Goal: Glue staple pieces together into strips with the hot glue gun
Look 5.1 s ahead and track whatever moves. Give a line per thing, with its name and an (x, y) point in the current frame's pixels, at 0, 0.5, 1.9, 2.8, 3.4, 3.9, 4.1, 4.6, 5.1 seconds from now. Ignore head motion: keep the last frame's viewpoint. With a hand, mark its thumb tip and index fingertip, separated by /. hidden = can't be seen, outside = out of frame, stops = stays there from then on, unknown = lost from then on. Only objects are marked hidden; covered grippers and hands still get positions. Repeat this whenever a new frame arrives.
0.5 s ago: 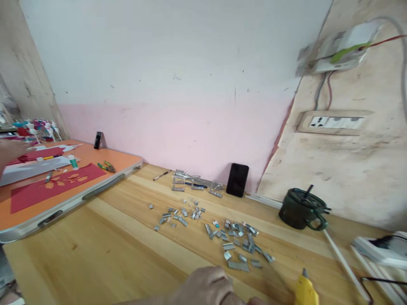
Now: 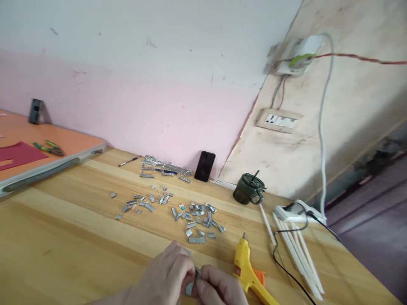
small square staple piece: (198, 271) (198, 272) hidden (194, 282) (196, 277) (200, 276) (196, 282) (195, 295) (200, 288)
left hand: (185, 266)/(188, 287) (192, 263)/(188, 281) (179, 272)/(193, 284) (184, 266)/(186, 291) (181, 268)/(183, 281) (193, 270)/(187, 280) (184, 277)/(186, 284) (180, 278)/(188, 297) (190, 282)/(186, 292)

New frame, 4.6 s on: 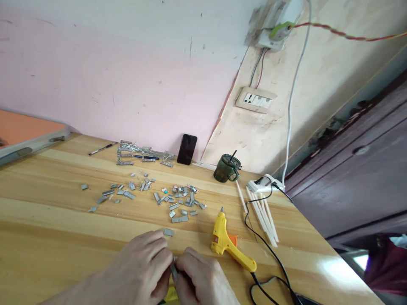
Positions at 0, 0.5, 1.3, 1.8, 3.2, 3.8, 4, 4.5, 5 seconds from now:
small square staple piece: (174, 270) (180, 263) (173, 269) (187, 255) (171, 269) (175, 272) (175, 276) (183, 265) (190, 261)
left hand: (158, 259)/(166, 274) (169, 260)/(165, 270) (158, 258)/(163, 275) (159, 249)/(144, 269) (160, 258)/(161, 274) (166, 261)/(170, 278) (166, 265)/(171, 284) (165, 256)/(169, 264) (162, 269)/(166, 252)
right hand: (185, 274)/(176, 287) (180, 269)/(185, 283) (180, 275)/(179, 292) (189, 260)/(179, 279) (172, 283)/(162, 282) (175, 277)/(171, 276) (174, 282)/(172, 287) (186, 272)/(182, 270) (195, 264)/(194, 265)

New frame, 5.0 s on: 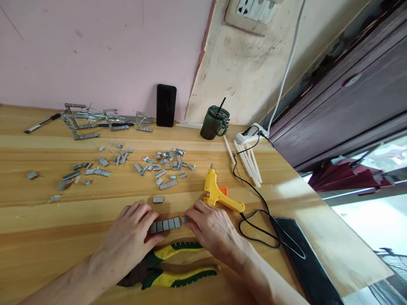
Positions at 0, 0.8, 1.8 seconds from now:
small square staple piece: (184, 219) (171, 201) (168, 202)
left hand: (157, 233)/(158, 220) (156, 201)/(158, 194) (156, 203)/(157, 204)
right hand: (190, 221)/(188, 222) (174, 202)/(175, 203) (173, 202)/(171, 204)

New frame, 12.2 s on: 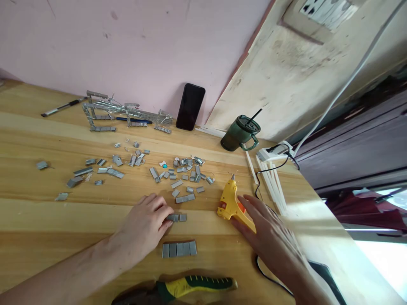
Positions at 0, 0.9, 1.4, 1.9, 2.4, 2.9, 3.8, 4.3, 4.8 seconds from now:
right hand: (234, 216)/(234, 202) (189, 219)/(186, 220) (187, 220)/(183, 220) (187, 219)/(184, 221) (187, 220)/(183, 220) (187, 220)/(182, 221) (189, 222)/(189, 225) (188, 221)/(186, 225) (187, 220)/(186, 225)

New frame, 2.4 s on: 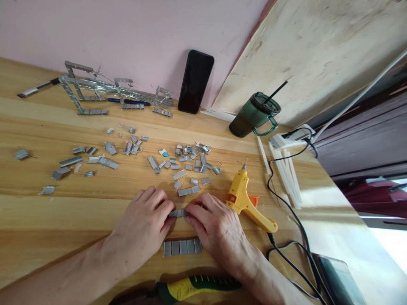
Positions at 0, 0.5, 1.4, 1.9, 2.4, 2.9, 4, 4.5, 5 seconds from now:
left hand: (168, 213)/(170, 216) (169, 211)/(171, 216) (169, 213)/(171, 213) (169, 212)/(171, 216) (169, 211)/(171, 216) (171, 214)/(173, 213) (169, 211)/(168, 215) (168, 200)/(164, 207) (158, 194)/(158, 200)
right hand: (190, 214)/(185, 215) (190, 214)/(184, 215) (192, 216)/(193, 219) (191, 215)/(189, 220) (190, 214)/(189, 220) (196, 209)/(196, 214) (191, 216)/(190, 221) (202, 204)/(204, 212) (224, 188)/(231, 203)

